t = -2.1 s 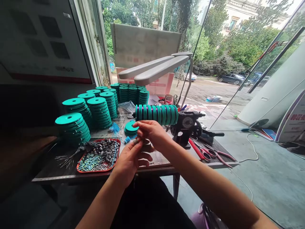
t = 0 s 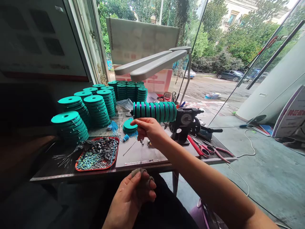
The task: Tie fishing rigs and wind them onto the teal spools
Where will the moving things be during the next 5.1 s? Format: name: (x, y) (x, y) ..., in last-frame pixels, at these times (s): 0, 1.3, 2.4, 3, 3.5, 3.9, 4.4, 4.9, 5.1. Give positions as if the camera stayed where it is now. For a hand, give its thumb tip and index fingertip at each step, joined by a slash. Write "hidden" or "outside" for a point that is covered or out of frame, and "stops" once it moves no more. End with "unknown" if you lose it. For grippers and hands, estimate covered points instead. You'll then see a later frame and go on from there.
fishing line rig with beads and sinker: (142, 159) (140, 162) (138, 153) (143, 154) (143, 157) (142, 169) (138, 162) (136, 166) (136, 167)
left hand: (144, 173)/(148, 176) (141, 178)/(146, 180) (140, 138)/(141, 136) (144, 155)/(141, 159) (143, 160)/(143, 158) (141, 160)/(143, 158) (137, 169)/(139, 164) (137, 170)/(139, 165) (137, 172)/(140, 167)
right hand: (132, 119)/(132, 126) (133, 120)/(132, 125) (132, 122)/(131, 126) (133, 121)/(131, 126) (132, 120)/(131, 126) (132, 134)/(130, 136) (136, 156)/(136, 160) (136, 164)/(137, 165) (135, 170)/(137, 170)

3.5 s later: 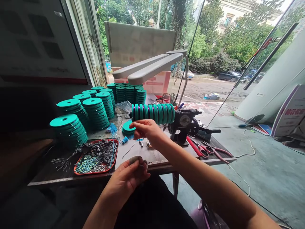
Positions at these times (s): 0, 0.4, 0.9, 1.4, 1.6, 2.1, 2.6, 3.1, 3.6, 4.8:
fishing line rig with beads and sinker: (142, 159) (141, 172) (137, 165) (136, 169) (135, 170) (135, 167) (137, 160) (143, 154) (133, 166) (134, 169)
left hand: (142, 162)/(142, 161) (141, 163)/(142, 160) (137, 172)/(139, 167) (136, 173)/(139, 167) (136, 175)/(139, 170) (138, 174)/(140, 170) (134, 175)/(130, 164) (146, 155)/(151, 158) (141, 186)/(146, 200) (136, 214)/outside
right hand: (131, 123)/(130, 128) (131, 136)/(129, 139) (135, 159)/(135, 163) (135, 167)/(136, 168) (134, 173)/(136, 172) (134, 171)/(136, 173) (139, 140)/(137, 143) (139, 144)/(138, 150) (138, 146)/(138, 152) (138, 148)/(139, 153)

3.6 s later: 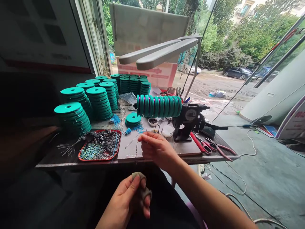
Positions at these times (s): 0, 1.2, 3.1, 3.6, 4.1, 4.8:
fishing line rig with beads and sinker: (136, 156) (137, 158) (136, 158) (137, 158) (142, 142) (138, 151)
left hand: (143, 175)/(147, 188) (137, 200)/(140, 216) unknown
right hand: (142, 136)/(141, 142) (142, 138)/(142, 143) (145, 137)/(145, 141) (144, 134)/(145, 138) (143, 134)/(145, 139) (139, 119)/(142, 122)

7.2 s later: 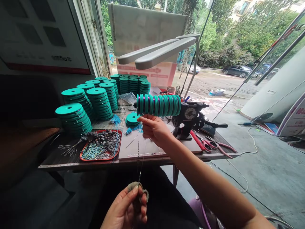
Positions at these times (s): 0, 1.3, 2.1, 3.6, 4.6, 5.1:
fishing line rig with beads and sinker: (139, 155) (138, 149) (145, 146) (146, 147) (146, 150) (145, 150)
left hand: (142, 187)/(142, 192) (140, 176)/(136, 167) (149, 156)/(148, 161) (144, 165)/(147, 166) (142, 177)/(146, 178) (151, 169)/(151, 164)
right hand: (139, 118)/(142, 121) (138, 118)/(139, 121) (139, 119)/(139, 123) (139, 119)/(139, 122) (139, 118)/(138, 122) (147, 128)/(146, 121)

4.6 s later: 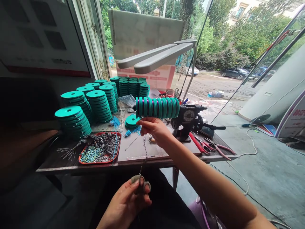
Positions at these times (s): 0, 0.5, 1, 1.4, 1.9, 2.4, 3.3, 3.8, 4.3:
fishing line rig with beads and sinker: (145, 153) (144, 153) (140, 153) (141, 153) (140, 155) (140, 154) (140, 165) (139, 166) (140, 168)
left hand: (142, 181)/(145, 182) (150, 172)/(151, 167) (147, 183)/(145, 180) (141, 170)/(140, 161) (145, 189)/(151, 192) (150, 179)/(151, 175) (125, 218)/outside (122, 228)/outside outside/(127, 228)
right hand: (139, 121)/(138, 125) (147, 131)/(145, 123) (147, 128)/(143, 132) (150, 151)/(145, 159) (142, 156)/(139, 162) (141, 158)/(135, 163) (139, 152)/(137, 156) (138, 153)/(137, 156) (140, 151)/(140, 155)

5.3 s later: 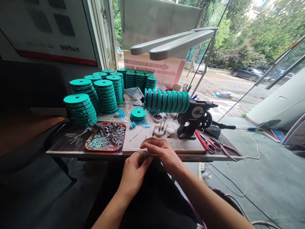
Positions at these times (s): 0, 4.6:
fishing line rig with beads and sinker: (145, 148) (144, 154)
right hand: (145, 145)/(142, 149) (152, 132)/(150, 136)

